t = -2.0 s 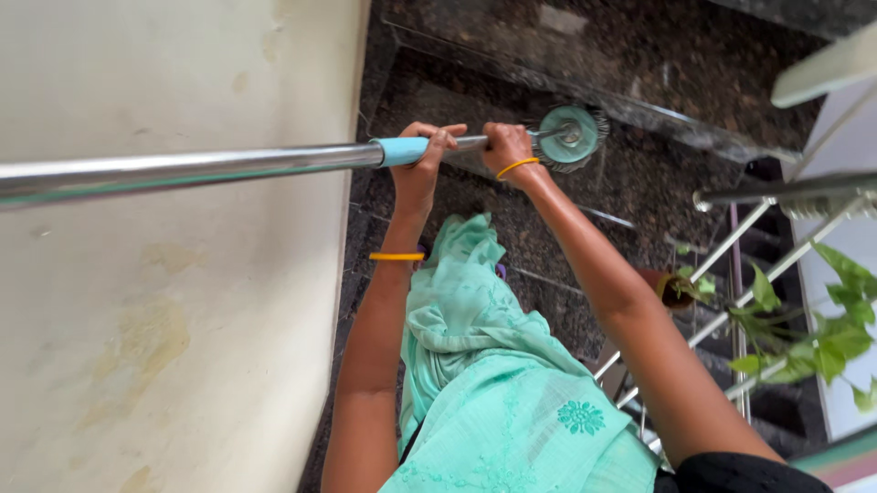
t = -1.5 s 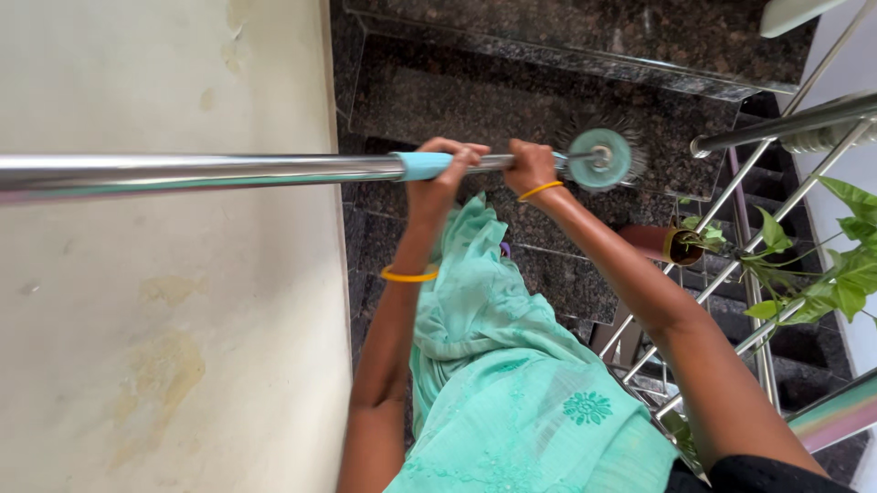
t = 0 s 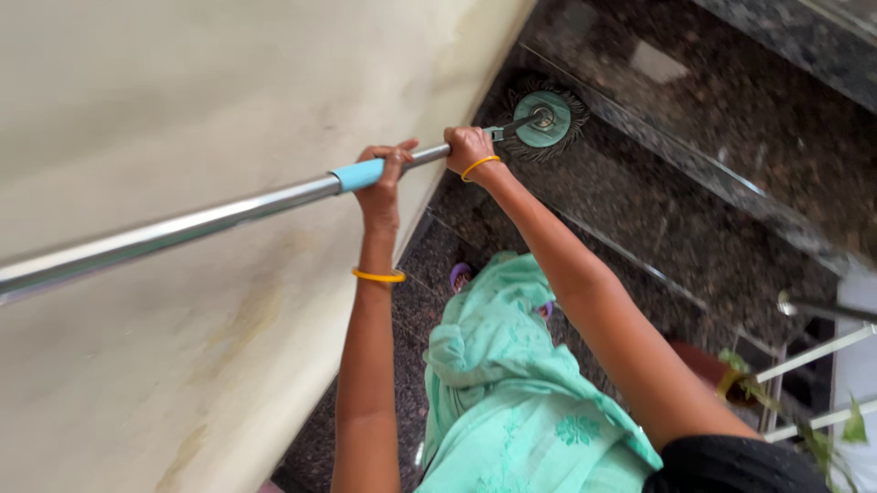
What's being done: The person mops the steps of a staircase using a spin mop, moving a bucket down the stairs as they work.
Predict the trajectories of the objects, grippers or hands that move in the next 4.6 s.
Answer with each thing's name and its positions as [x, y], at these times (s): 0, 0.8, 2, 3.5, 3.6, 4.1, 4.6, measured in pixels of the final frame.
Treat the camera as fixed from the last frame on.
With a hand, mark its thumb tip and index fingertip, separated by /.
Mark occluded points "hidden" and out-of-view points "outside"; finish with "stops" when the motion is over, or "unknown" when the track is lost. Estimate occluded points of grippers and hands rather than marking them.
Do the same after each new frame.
spin mop with steel pole and turquoise head: [359, 175] [624, 214] [360, 233] [416, 138] [452, 139] [609, 166] [420, 173]
left hand: [397, 148]/[398, 155] [682, 228]/[679, 234] [402, 194]/[403, 206] [474, 100]/[470, 106] [515, 113]/[514, 119] [707, 162]/[705, 168] [522, 151]/[518, 160]
right hand: [452, 149]/[452, 147] [673, 241]/[680, 242] [466, 128]/[463, 123] [531, 100]/[536, 92] [569, 110]/[576, 104] [711, 169]/[725, 175] [559, 137]/[570, 139]

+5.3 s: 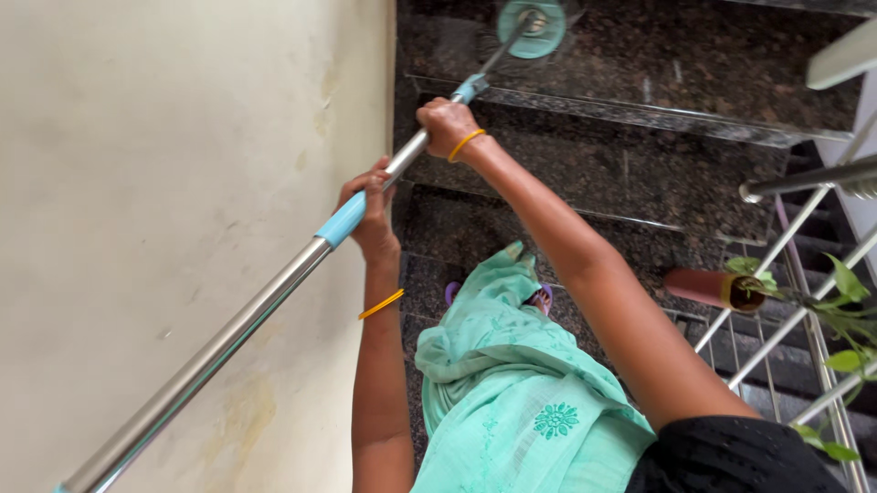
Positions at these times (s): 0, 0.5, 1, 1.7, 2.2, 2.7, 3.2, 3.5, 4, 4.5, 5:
spin mop with steel pole and turquoise head: [343, 220] [493, 173] [440, 214] [323, 286] [392, 246] [566, 182] [441, 238] [336, 248] [343, 134] [357, 120] [364, 84]
left hand: [375, 176]/[378, 180] [562, 146]/[567, 151] [512, 178]/[513, 187] [337, 245]/[343, 246] [423, 215]/[428, 221] [647, 171]/[647, 177] [530, 192]/[527, 192] [355, 184]/[363, 183] [337, 140]/[315, 117] [330, 150]/[329, 149] [336, 102]/[328, 89]
right hand: [428, 139]/[431, 130] [600, 136]/[607, 132] [550, 149]/[559, 153] [403, 175]/[404, 171] [491, 169]/[494, 163] [656, 158]/[664, 146] [548, 105]/[567, 106] [405, 74]/[414, 61] [377, 42]/[383, 35] [369, 61]/[368, 22] [383, 32]/[394, 15]

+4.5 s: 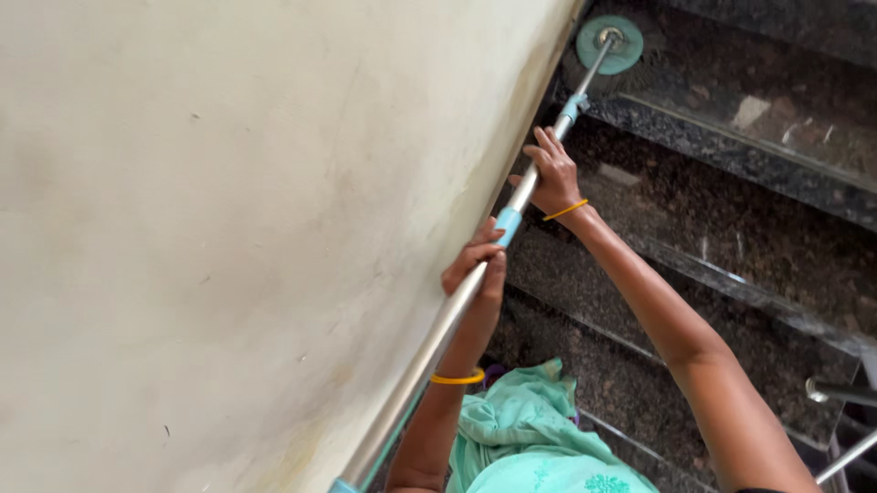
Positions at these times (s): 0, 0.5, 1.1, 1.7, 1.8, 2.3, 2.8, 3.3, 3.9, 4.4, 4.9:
spin mop with steel pole and turquoise head: [506, 227] [514, 198] [512, 183] [623, 209] [646, 215] [745, 248] [592, 247] [508, 242] [518, 184] [608, 206] [771, 236]
left hand: [501, 254]/[501, 254] [507, 214]/[507, 203] [507, 194]/[512, 185] [626, 224]/[638, 217] [652, 229]/[665, 222] [757, 260]/[774, 254] [590, 266]/[601, 257] [506, 269]/[511, 258] [512, 196]/[514, 185] [606, 217]/[613, 208] [779, 246]/[791, 238]
right hand: [516, 179]/[529, 151] [531, 159]/[546, 151] [546, 143]/[548, 133] [657, 173]/[668, 164] [682, 179]/[693, 170] [782, 215]/[801, 215] [638, 203]/[648, 201] [526, 185]/[535, 173] [560, 144]/[561, 139] [653, 171]/[661, 163] [808, 218]/[822, 208]

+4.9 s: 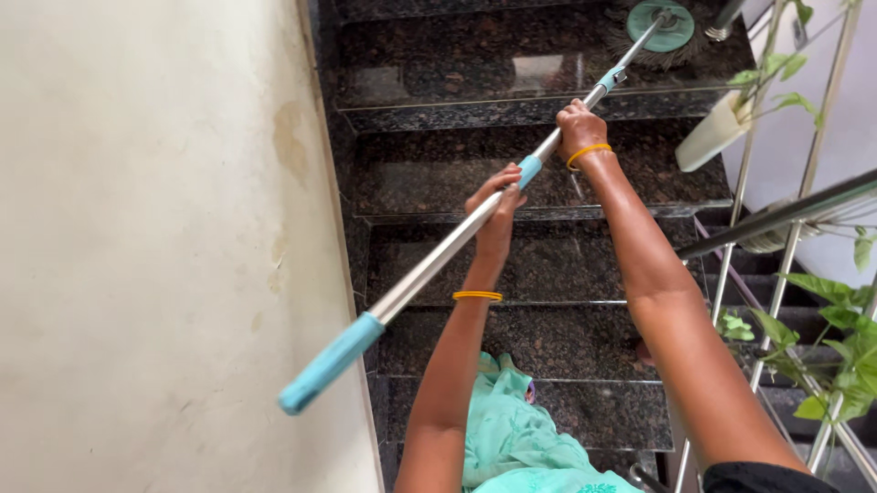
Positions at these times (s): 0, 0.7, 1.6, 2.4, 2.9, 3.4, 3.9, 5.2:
spin mop with steel pole and turquoise head: [528, 171] [538, 167] [623, 132] [546, 174] [404, 215] [424, 190] [471, 105] [458, 157]
left hand: [516, 185]/[518, 175] [522, 174]/[525, 162] [620, 141]/[619, 130] [532, 185]/[534, 171] [379, 231]/[377, 219] [399, 199]/[395, 174] [444, 82]/[448, 63] [463, 157]/[467, 151]
right hand: [559, 138]/[562, 127] [584, 137]/[591, 126] [643, 104]/[658, 93] [586, 136]/[595, 130] [455, 166]/[457, 155] [471, 142]/[478, 132] [516, 78]/[524, 70] [505, 118]/[505, 99]

